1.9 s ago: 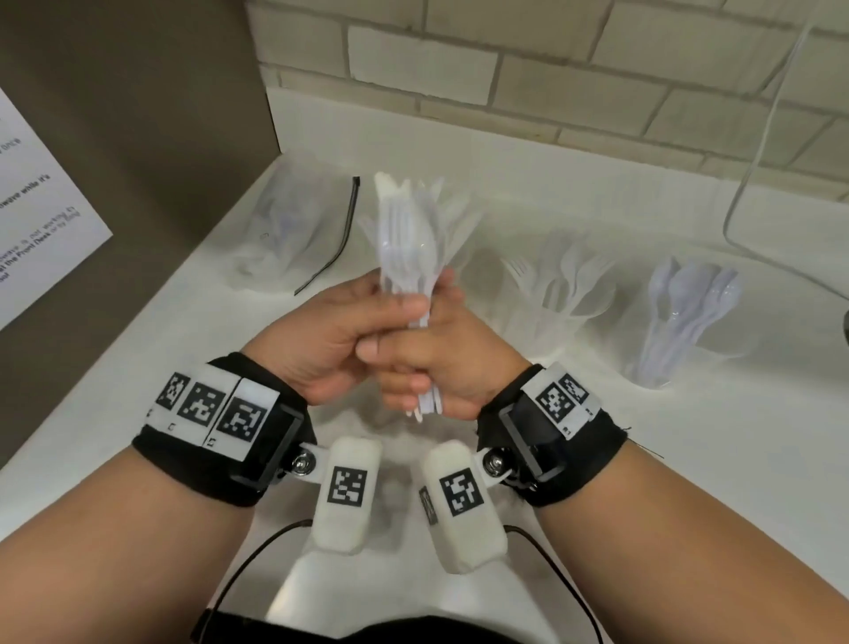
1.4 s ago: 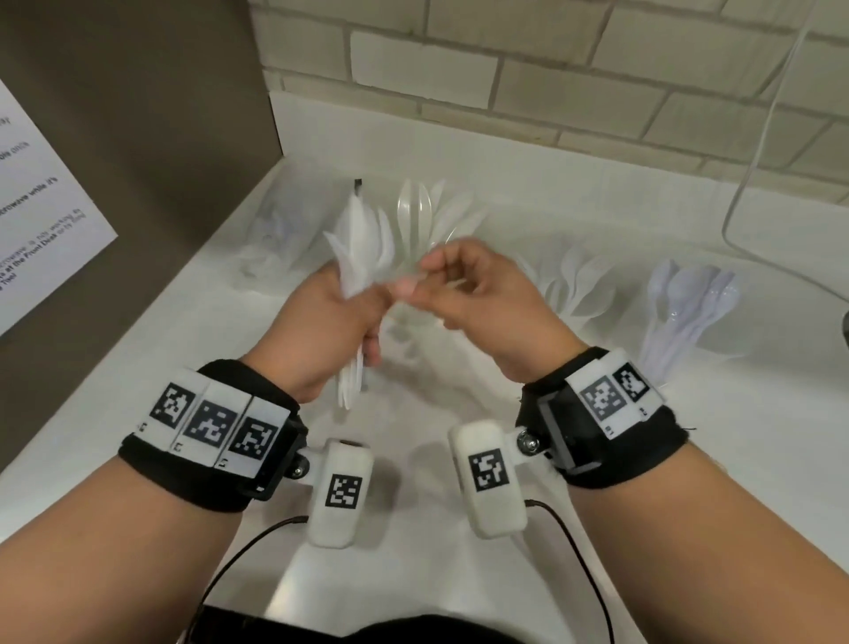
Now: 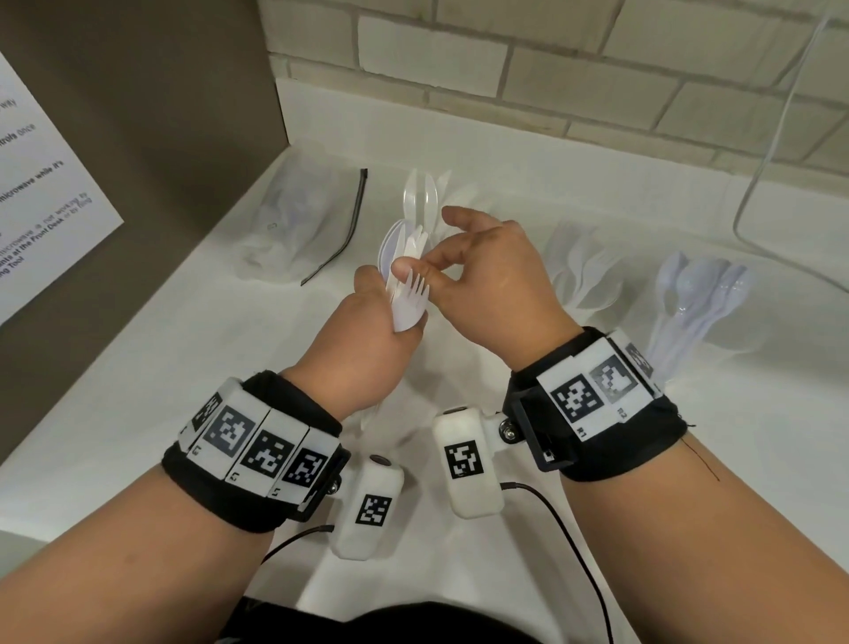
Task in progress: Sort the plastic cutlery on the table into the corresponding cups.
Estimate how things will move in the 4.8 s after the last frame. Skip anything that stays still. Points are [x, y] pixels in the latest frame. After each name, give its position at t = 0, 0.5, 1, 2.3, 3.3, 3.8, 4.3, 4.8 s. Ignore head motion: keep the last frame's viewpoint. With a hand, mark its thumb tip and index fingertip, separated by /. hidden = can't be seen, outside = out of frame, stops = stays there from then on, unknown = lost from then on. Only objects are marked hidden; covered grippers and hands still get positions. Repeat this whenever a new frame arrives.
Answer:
bunch of white plastic cutlery: [405, 292] [413, 298] [412, 300] [393, 289] [374, 288] [396, 299] [428, 301] [428, 285]
few white plastic knives: hidden [437, 246] [445, 225] [435, 235] hidden hidden hidden hidden
white plastic fork: hidden hidden hidden hidden hidden hidden [464, 263] [453, 313]
left hand: [425, 300]/[397, 290] [437, 318]/[411, 301] [428, 312]/[404, 301] [411, 304]/[387, 302] [393, 304]/[368, 299] [433, 293]/[421, 315] [468, 281]/[459, 286] [442, 266]/[459, 295]
right hand: [397, 262]/[413, 271] [439, 216]/[456, 254] [434, 225]/[446, 227] [443, 185]/[441, 182] [570, 58]/[564, 81] [469, 188]/[477, 218] [448, 250]/[454, 229] [474, 250]/[466, 239]

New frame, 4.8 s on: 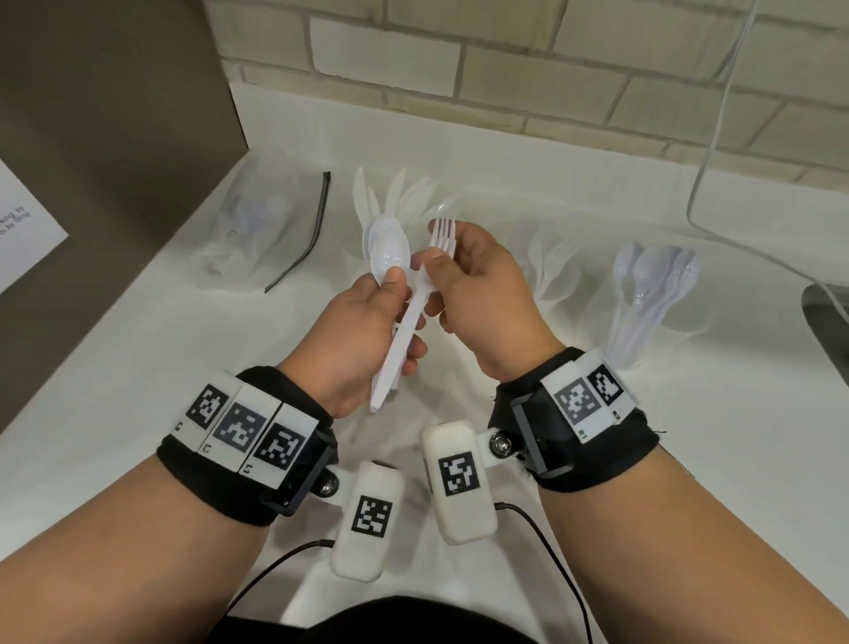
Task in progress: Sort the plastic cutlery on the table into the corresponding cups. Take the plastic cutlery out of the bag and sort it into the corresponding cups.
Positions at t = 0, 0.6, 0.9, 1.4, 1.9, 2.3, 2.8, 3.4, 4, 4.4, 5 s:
bunch of white plastic cutlery: [387, 285] [388, 306] [394, 311] [452, 334] [716, 221] [640, 283] hidden hidden hidden hidden hidden
translucent bag with black zipper: [257, 222] [257, 222] [257, 222] [257, 222] [257, 222] [263, 217] [249, 255] [299, 374] [322, 396] [346, 398] [392, 404]
white plastic fork: [414, 312] [555, 235] hidden hidden hidden hidden hidden hidden hidden hidden hidden
left hand: [400, 265]/[420, 293] [411, 277]/[422, 300] [416, 289]/[441, 307] [472, 337]/[482, 359] [309, 266]/[289, 233] [270, 293]/[248, 262] [233, 315]/[209, 335] [252, 281]/[201, 230] [343, 300]/[336, 298] [298, 275]/[294, 283] [381, 265]/[402, 274]
right hand: [431, 248]/[422, 237] [589, 194]/[584, 174] [546, 211]/[567, 179] [459, 281]/[449, 284] [801, 149]/[774, 159] [663, 252]/[660, 242] [403, 253]/[412, 275] [392, 325]/[397, 329] [305, 298]/[318, 278] [398, 291]/[403, 297] [528, 304]/[497, 293]

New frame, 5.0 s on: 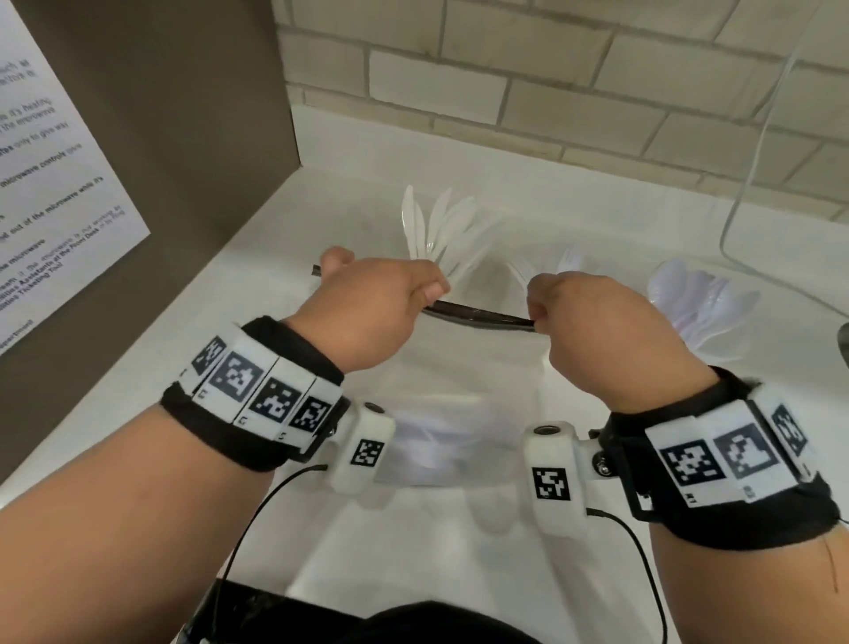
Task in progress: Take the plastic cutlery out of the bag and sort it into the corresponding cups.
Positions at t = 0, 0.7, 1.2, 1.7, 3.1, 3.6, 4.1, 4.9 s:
translucent bag with black zipper: [444, 398] [441, 371] [440, 349] [427, 358] [388, 357] [388, 368] [390, 371] [389, 377]
left hand: [432, 274]/[448, 284] [435, 254]/[431, 258] [392, 284]/[381, 295] [381, 294]/[394, 293] [382, 369]/[370, 276] [381, 383]/[368, 308] [403, 400]/[379, 329] [357, 427]/[375, 294]
right hand: [567, 318]/[537, 307] [425, 304]/[414, 316] [482, 225]/[450, 237] [474, 311]/[462, 279] [405, 352]/[399, 365] [413, 379]/[403, 334] [385, 399]/[412, 381] [384, 417]/[403, 383]

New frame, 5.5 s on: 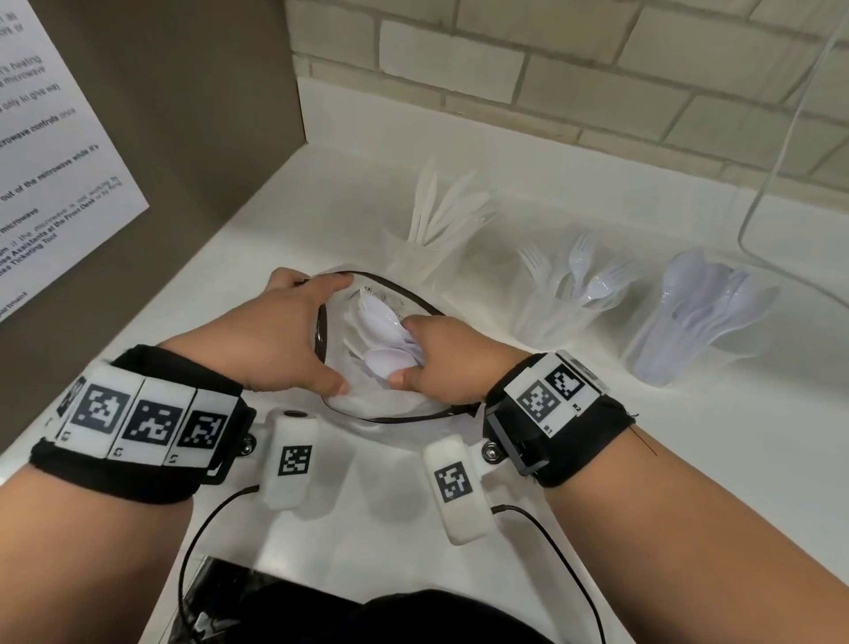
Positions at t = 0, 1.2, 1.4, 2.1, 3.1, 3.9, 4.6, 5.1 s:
translucent bag with black zipper: [385, 365] [386, 372] [322, 331] [244, 282] stops
large bunch of white plastic cutlery: [385, 339] [443, 242] [540, 173] [531, 165] [424, 250] [415, 272] [427, 278] [376, 270]
bunch of white plastic knives: hidden hidden hidden hidden hidden hidden [450, 267] [469, 256]
left hand: [344, 391]/[350, 272] [331, 389]/[345, 291] [252, 344]/[258, 254] [418, 248]/[473, 280] [471, 257]/[478, 276] [447, 306]/[444, 297] [501, 323]/[479, 276] [396, 244]/[406, 271]
right hand: [382, 373]/[395, 341] [408, 262]/[401, 265] [483, 182]/[485, 166] [472, 182]/[479, 146] [391, 354]/[385, 337] [405, 249]/[436, 231] [437, 235]/[448, 254] [483, 182]/[489, 204]

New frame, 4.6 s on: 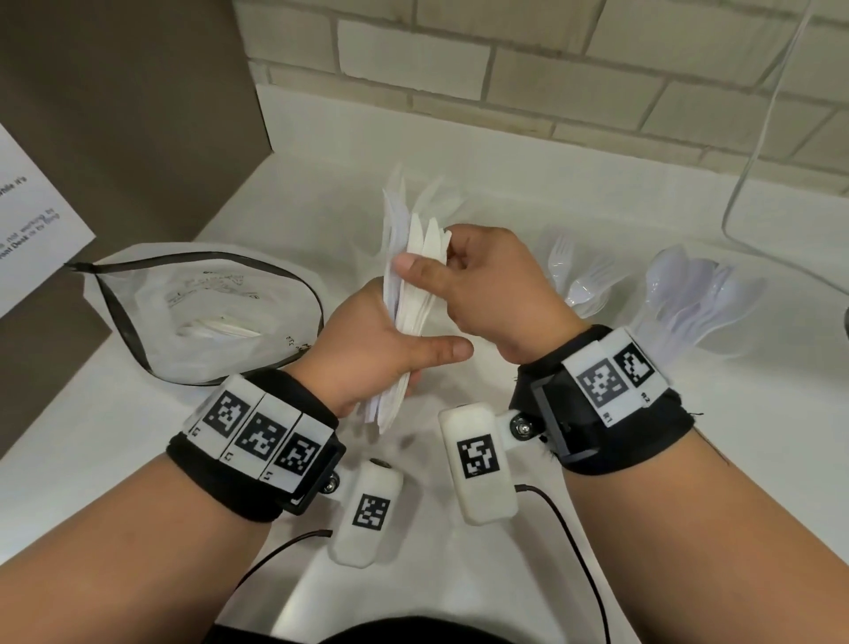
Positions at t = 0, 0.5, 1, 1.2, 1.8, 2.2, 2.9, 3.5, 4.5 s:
large bunch of white plastic cutlery: [395, 299] [341, 291] [316, 285] [334, 286] [429, 309] [423, 314] [437, 327] [428, 305] [413, 309]
bunch of white plastic knives: [419, 285] [437, 273] [405, 203] hidden hidden hidden hidden hidden hidden
white plastic fork: hidden hidden hidden hidden hidden [459, 253] [505, 251] [499, 315] [564, 262]
white plastic fork: hidden [334, 237] [303, 231] [326, 230] [448, 264] [433, 268] [458, 289] [462, 263] [558, 267]
left hand: [476, 342]/[452, 291] [360, 263]/[374, 290] [334, 258]/[346, 275] [353, 261]/[368, 286] [450, 299]/[461, 305] [438, 303]/[461, 321] [453, 312]/[463, 337] [446, 297]/[455, 310] [435, 295]/[455, 303]
right hand: [402, 253]/[416, 270] [446, 193]/[455, 216] [396, 161]/[422, 153] [403, 176]/[420, 149] [487, 197]/[483, 233] [472, 236]/[458, 266] [570, 161]/[552, 182] [462, 232]/[473, 255] [563, 230]/[572, 194]

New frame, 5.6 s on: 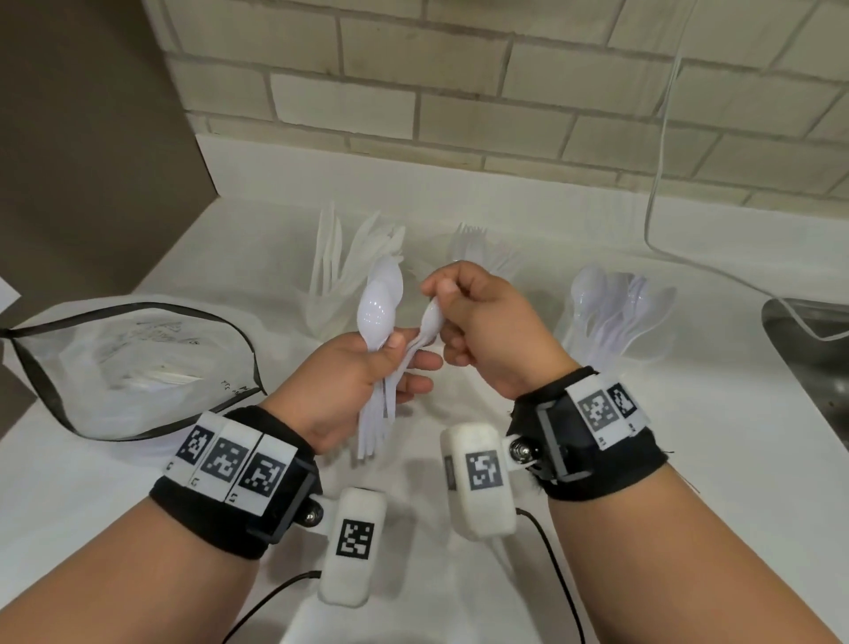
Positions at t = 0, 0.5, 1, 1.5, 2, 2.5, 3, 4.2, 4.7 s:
translucent bag with black zipper: [135, 374] [135, 374] [135, 374] [135, 374] [135, 374] [135, 374] [135, 389] [186, 404] [195, 407]
large bunch of white plastic cutlery: [381, 356] [401, 375] [440, 353] [655, 298] [569, 279] hidden hidden hidden hidden
left hand: [404, 336]/[432, 342] [439, 386]/[444, 388] [468, 381]/[447, 387] [418, 356]/[425, 354] [399, 361]/[402, 358] [193, 325]/[195, 318] [228, 435]/[248, 436] [236, 457]/[245, 419] [221, 432]/[194, 366]
right hand: [435, 281]/[427, 296] [374, 353]/[399, 325] [428, 310]/[450, 304] [679, 235]/[696, 217] [559, 262]/[579, 238] [322, 295]/[315, 281] [229, 401]/[226, 369] [257, 405]/[271, 397] [255, 405]/[240, 382]

